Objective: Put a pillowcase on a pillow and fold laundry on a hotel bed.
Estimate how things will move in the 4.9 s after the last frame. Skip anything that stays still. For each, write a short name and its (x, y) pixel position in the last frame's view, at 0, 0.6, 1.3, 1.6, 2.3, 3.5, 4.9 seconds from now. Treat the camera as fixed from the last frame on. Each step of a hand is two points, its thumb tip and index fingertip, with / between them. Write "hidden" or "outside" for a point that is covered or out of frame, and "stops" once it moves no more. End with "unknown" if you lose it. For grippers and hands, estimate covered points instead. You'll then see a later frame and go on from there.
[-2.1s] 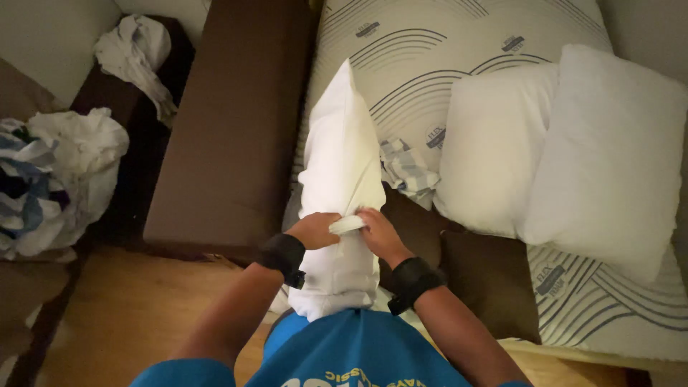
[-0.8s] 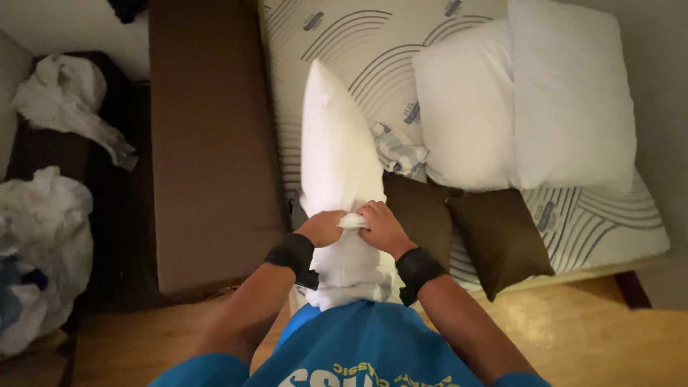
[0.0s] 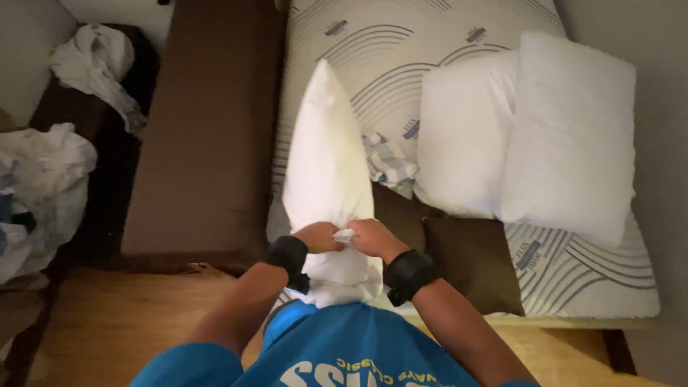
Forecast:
white pillow with pillowcase: (331, 183) (351, 195) (355, 192) (340, 199) (355, 202) (435, 185) (402, 218)
left hand: (341, 247)/(333, 242) (343, 236)/(346, 219) (363, 255)/(360, 249) (338, 269)/(338, 256) (339, 243)/(341, 230) (424, 239)/(446, 209) (385, 254)/(393, 244)
right hand: (352, 235)/(348, 229) (358, 246)/(364, 225) (376, 251)/(378, 239) (351, 260)/(358, 259) (360, 232)/(363, 229) (470, 212)/(474, 203) (401, 259)/(407, 251)

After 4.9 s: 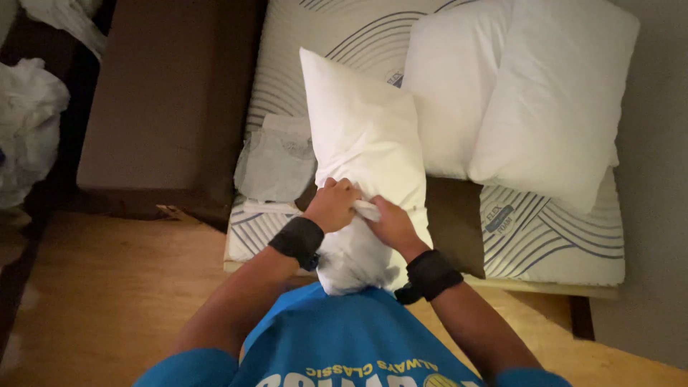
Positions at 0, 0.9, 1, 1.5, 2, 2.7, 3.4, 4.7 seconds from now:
white pillow with pillowcase: (368, 172) (350, 173) (344, 174) (324, 172) (314, 167) (316, 131) (300, 147) (281, 153)
left hand: (349, 209)/(358, 198) (323, 233)/(324, 220) (319, 229)/(320, 214) (311, 235)/(308, 220) (325, 223)/(324, 211) (327, 189)/(320, 145) (255, 221)/(260, 210) (251, 197)/(255, 184)
right hand: (366, 214)/(373, 207) (360, 230)/(363, 211) (359, 220)/(365, 208) (332, 215)/(330, 208) (331, 227)/(331, 207) (341, 180)/(350, 162) (305, 221)/(311, 194) (291, 200)/(299, 187)

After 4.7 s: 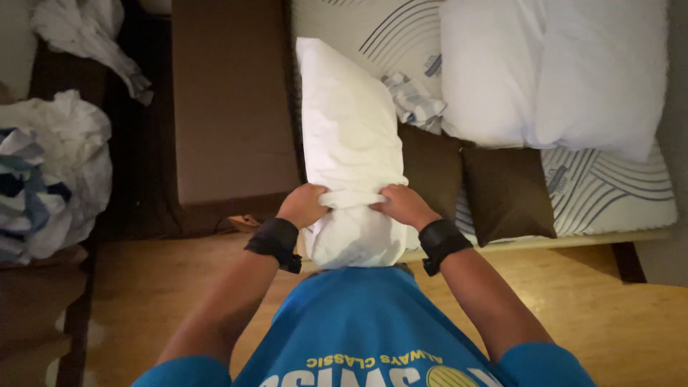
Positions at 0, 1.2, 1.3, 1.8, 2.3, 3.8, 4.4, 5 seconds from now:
white pillow with pillowcase: (351, 161) (350, 161) (374, 176) (394, 192) (378, 205) (393, 116) (366, 139) (365, 153)
left hand: (328, 209)/(328, 195) (346, 197)/(351, 187) (356, 202)/(358, 195) (387, 237)/(388, 224) (388, 250)/(386, 245) (384, 157)/(376, 136) (382, 212)/(368, 195) (366, 244)/(359, 235)
right hand: (369, 208)/(373, 192) (373, 191)/(382, 190) (383, 191)/(387, 187) (428, 213)/(433, 210) (422, 253)/(422, 241) (395, 147)/(415, 119) (375, 221)/(374, 195) (379, 218)/(386, 211)

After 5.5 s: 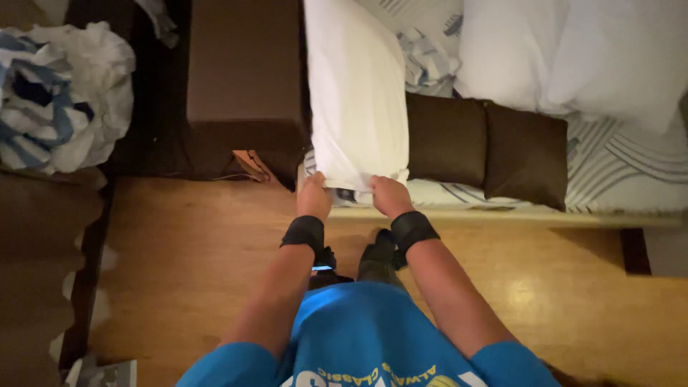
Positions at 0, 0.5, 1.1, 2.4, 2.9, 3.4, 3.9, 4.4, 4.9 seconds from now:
white pillow with pillowcase: (360, 91) (357, 98) (365, 107) (336, 152) (339, 145) (346, 121) (371, 93) (378, 113) (381, 125)
left hand: (327, 189)/(323, 180) (313, 196)/(309, 190) (307, 207)/(302, 208) (334, 208)/(326, 204) (335, 201)/(331, 196) (361, 191)/(355, 187) (384, 173)/(381, 179) (357, 157)/(359, 163) (324, 191)/(325, 192)
right hand: (372, 195)/(369, 186) (386, 195)/(391, 192) (402, 205)/(400, 199) (384, 210)/(382, 205) (384, 200)/(386, 187) (413, 176)/(405, 172) (441, 159)/(445, 152) (452, 181)/(458, 177) (447, 205)/(440, 211)

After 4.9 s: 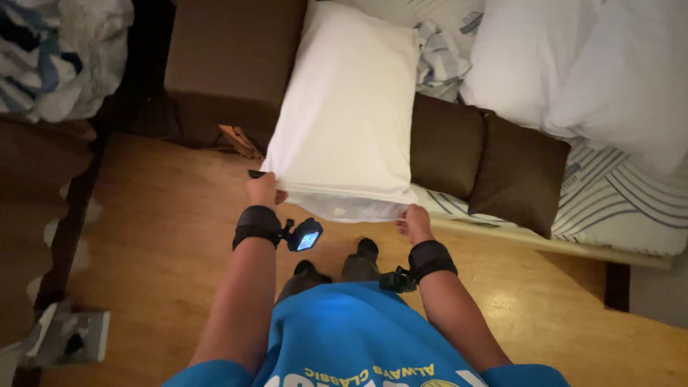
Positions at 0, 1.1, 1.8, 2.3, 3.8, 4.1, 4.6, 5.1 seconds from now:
white pillow with pillowcase: (346, 110) (343, 127) (348, 127) (357, 135) (358, 145) (349, 136) (333, 129) (337, 118)
left hand: (272, 175)/(275, 177) (254, 192)/(250, 186) (282, 208)/(278, 212) (413, 221)/(401, 220) (377, 230)/(374, 233) (341, 212)/(339, 217) (324, 205)/(321, 208) (315, 199)/(312, 201)
right hand: (409, 207)/(402, 211) (418, 214)/(412, 213) (415, 213)/(414, 214) (402, 214)/(409, 220) (414, 225)/(414, 234) (430, 209)/(430, 219) (390, 202)/(377, 208) (345, 193)/(340, 202)

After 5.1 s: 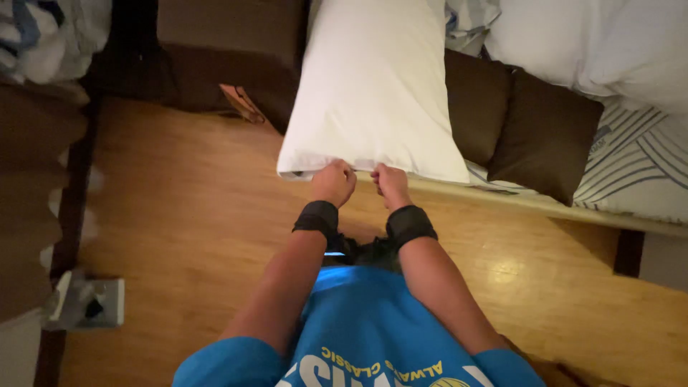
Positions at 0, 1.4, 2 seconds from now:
white pillow with pillowcase: (373, 84) (412, 78) (423, 75)
left hand: (351, 171)/(346, 173) (363, 139)/(352, 132) (404, 130)/(395, 122)
right hand: (377, 165)/(371, 174) (463, 132)/(465, 134) (451, 125)/(454, 124)

